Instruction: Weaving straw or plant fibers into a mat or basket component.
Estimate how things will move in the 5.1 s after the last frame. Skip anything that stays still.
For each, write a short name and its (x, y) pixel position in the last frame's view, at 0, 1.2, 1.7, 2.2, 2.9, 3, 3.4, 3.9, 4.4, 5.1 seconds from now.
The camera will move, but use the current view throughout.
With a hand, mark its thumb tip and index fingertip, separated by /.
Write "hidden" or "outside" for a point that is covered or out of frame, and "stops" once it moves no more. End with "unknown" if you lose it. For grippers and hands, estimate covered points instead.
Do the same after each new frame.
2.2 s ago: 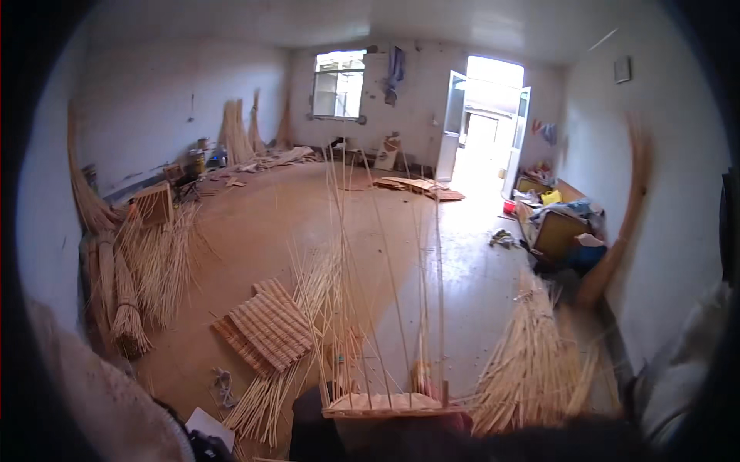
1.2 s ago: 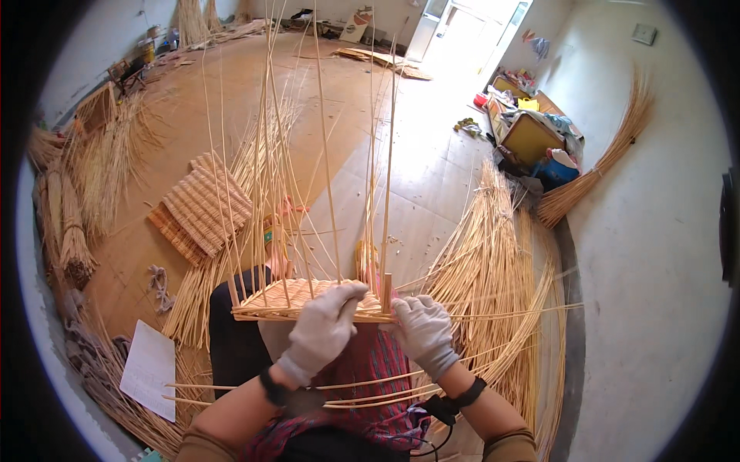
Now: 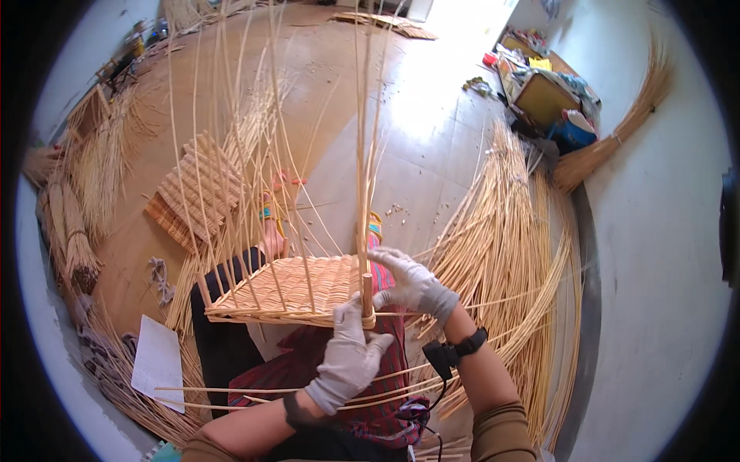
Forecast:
long willow strand: hidden (484, 336) (366, 342) (490, 296) hidden hidden hidden hidden hidden hidden
long willow strand: hidden hidden (366, 387) (366, 387) (366, 387) (366, 387) (366, 387) (366, 387) (366, 387) (359, 359)
left hand: (380, 332)/(364, 295) (354, 343)/(359, 338) (353, 342)/(356, 336) (367, 283)/(367, 274) (366, 323)/(367, 304) (363, 324)/(365, 304) (368, 328)/(366, 303) (378, 329)/(352, 290) (346, 333)/(346, 313) (279, 362)/(280, 349)
right hand: (372, 302)/(373, 247) (376, 352)/(380, 345) (372, 341)/(370, 346) (404, 314)/(404, 308) (395, 317)/(406, 311) (395, 321)/(409, 313) (385, 312)/(397, 287) (367, 295)/(367, 251) (395, 309)/(391, 304) (425, 383)/(421, 369)

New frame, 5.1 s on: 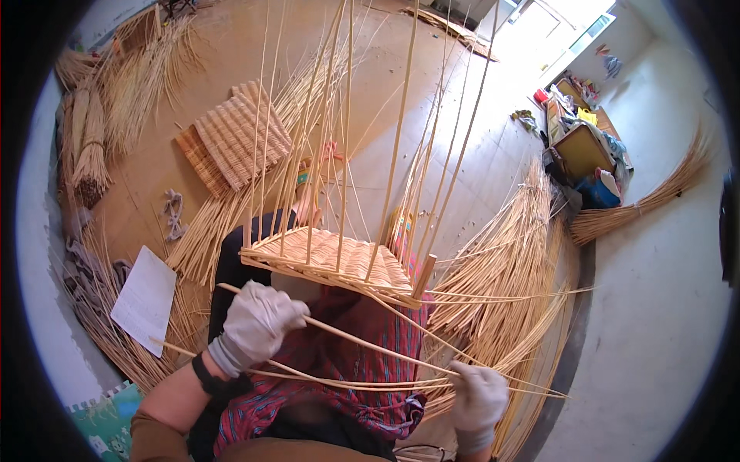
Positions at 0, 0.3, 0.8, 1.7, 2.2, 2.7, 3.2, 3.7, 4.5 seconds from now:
woven wicker basket base with upright stakes: (333, 260) (333, 260) (333, 260) (335, 255) (342, 250) (342, 250) (333, 254) (312, 223) (330, 227)
long willow strand: (370, 345) (446, 356) (400, 382) (394, 349) (394, 349) (394, 349) (394, 349) hidden hidden
left hand: (308, 332)/(315, 319) (399, 353)/(410, 331) (379, 358)/(384, 346) (414, 293)/(416, 283) (411, 294)/(412, 289) (404, 305)/(407, 280) (407, 312)/(402, 283) (286, 209)/(280, 205) (256, 233)/(255, 220)
right hand: (448, 379)/(449, 365) (479, 379)/(475, 367) (463, 370)/(459, 350) (425, 322)/(426, 299) (425, 307)/(426, 306) (429, 296)/(446, 240) (404, 287)/(422, 202) (357, 261)/(400, 216) (363, 261)/(371, 243)

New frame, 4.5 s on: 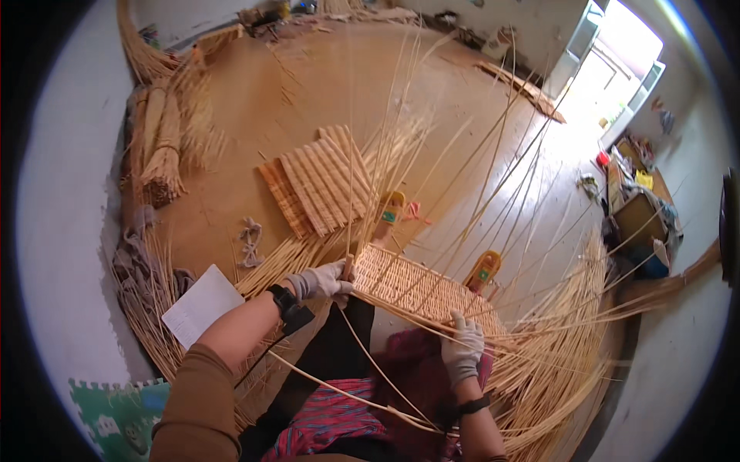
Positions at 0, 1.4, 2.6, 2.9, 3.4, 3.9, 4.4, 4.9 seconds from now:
woven wicker basket base with upright stakes: (419, 293) (441, 297) (409, 286) (409, 279) (409, 284) (413, 282) stops
left hand: (353, 289)/(353, 277) (370, 289)/(363, 286) (376, 294)/(375, 274) (394, 290)/(380, 270) (383, 288)/(367, 275) (377, 284)/(357, 277) (372, 280)/(357, 278) (374, 292)/(389, 278)
right hand: (445, 329)/(456, 315) (387, 226)/(392, 184) (379, 305)/(387, 281) (403, 303)/(400, 288) (426, 259)/(444, 235) (416, 311)/(425, 291) (368, 324)/(401, 288) (399, 304)/(401, 273)

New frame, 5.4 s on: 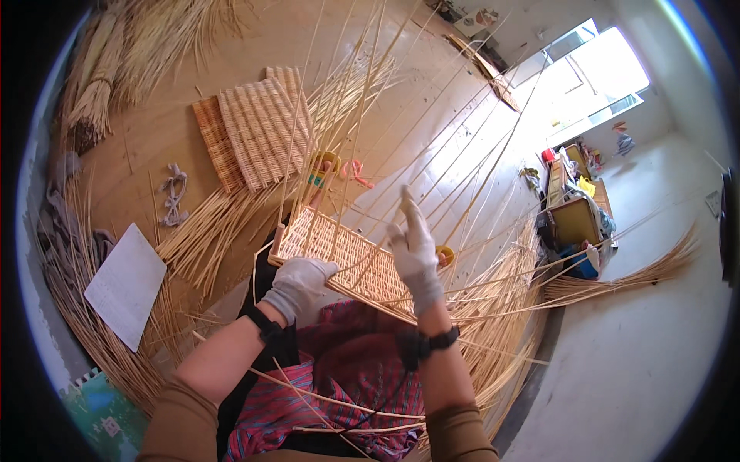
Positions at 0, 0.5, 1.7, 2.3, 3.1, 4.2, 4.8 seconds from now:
woven wicker basket base with upright stakes: (353, 263) (346, 263) (361, 270) (336, 260) (352, 271) (328, 259) (353, 277)
left hand: (329, 275)/(334, 270) (325, 271)/(335, 265) (348, 297)/(351, 289) (339, 296)/(348, 287) (357, 306)/(363, 296) (351, 302)/(362, 293) (352, 316)/(365, 304)
right hand: (400, 225)/(423, 188) (399, 254)/(410, 228) (402, 314)/(376, 316) (359, 205)/(363, 184) (404, 344)/(407, 329) (363, 223)/(368, 211) (418, 368)/(414, 353)

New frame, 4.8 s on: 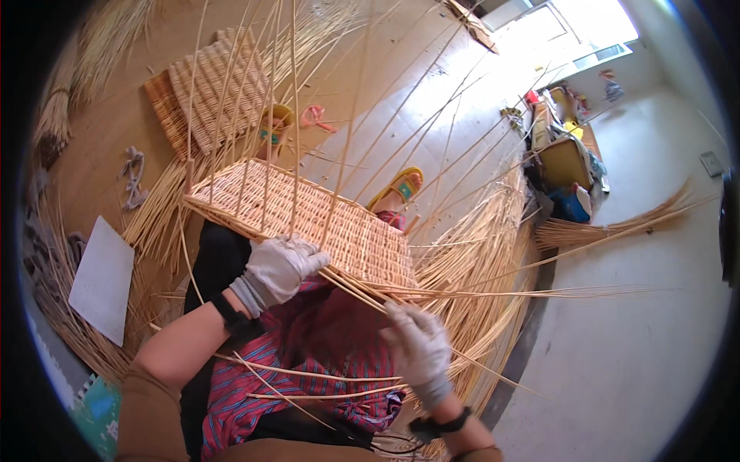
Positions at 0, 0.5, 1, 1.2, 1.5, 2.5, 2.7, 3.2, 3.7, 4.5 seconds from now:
woven wicker basket base with upright stakes: (306, 225) (312, 224) (290, 216) (292, 221) (300, 227) (304, 223) (297, 224) (303, 221) (302, 232) (329, 237)
long willow strand: (318, 375) (318, 375) (318, 375) (318, 375) (318, 375) (318, 375) (318, 375) (318, 375) (318, 375) (438, 382)
left hand: (309, 271)/(322, 256) (319, 265)/(326, 259) (332, 277)/(341, 266) (342, 275)/(352, 264) (337, 277)/(351, 265) (343, 273)/(355, 260) (342, 285)/(357, 264) (363, 285)/(380, 266) (359, 291)/(374, 277) (359, 293)/(368, 279)
right hand: (387, 328)/(381, 310) (416, 278)/(425, 289) (347, 202)/(344, 160) (367, 244)/(372, 199) (423, 303)/(414, 285) (398, 199)/(429, 178) (356, 180)/(349, 191) (387, 262)/(403, 268) (327, 374)/(319, 347) (372, 335)/(374, 319)

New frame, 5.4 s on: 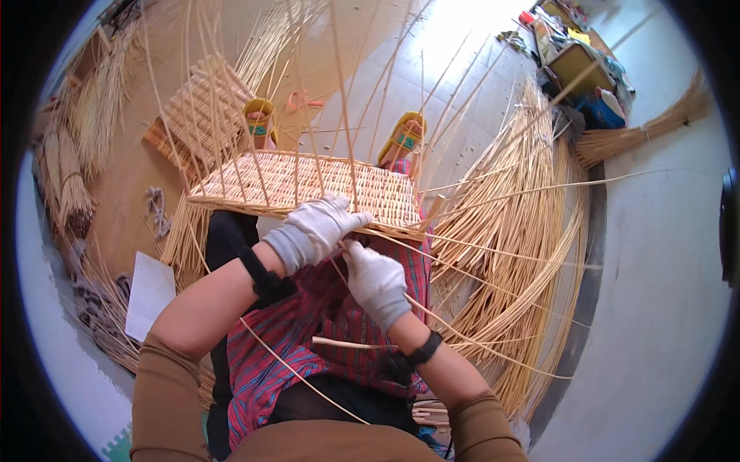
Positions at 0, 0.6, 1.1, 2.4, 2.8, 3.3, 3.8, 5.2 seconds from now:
woven wicker basket base with upright stakes: (306, 188) (298, 189) (297, 186) (291, 193) (299, 194) (292, 190) (296, 191) (321, 198)
long willow strand: (445, 326) (439, 267) hidden hidden hidden hidden hidden hidden
left hand: (339, 242)/(368, 215) (354, 235)/(369, 219) (365, 237)/(368, 225) (388, 230)/(397, 206) (372, 245)/(388, 220) (373, 246)/(382, 232) (376, 242)/(392, 227) (378, 230)/(381, 221)
right hand: (347, 256)/(348, 252) (484, 274)/(486, 273) (484, 234)/(500, 212) (369, 118)/(362, 136) (359, 108)/(362, 128) (374, 218)/(388, 221) (407, 262)/(406, 250) (404, 246)/(420, 235)

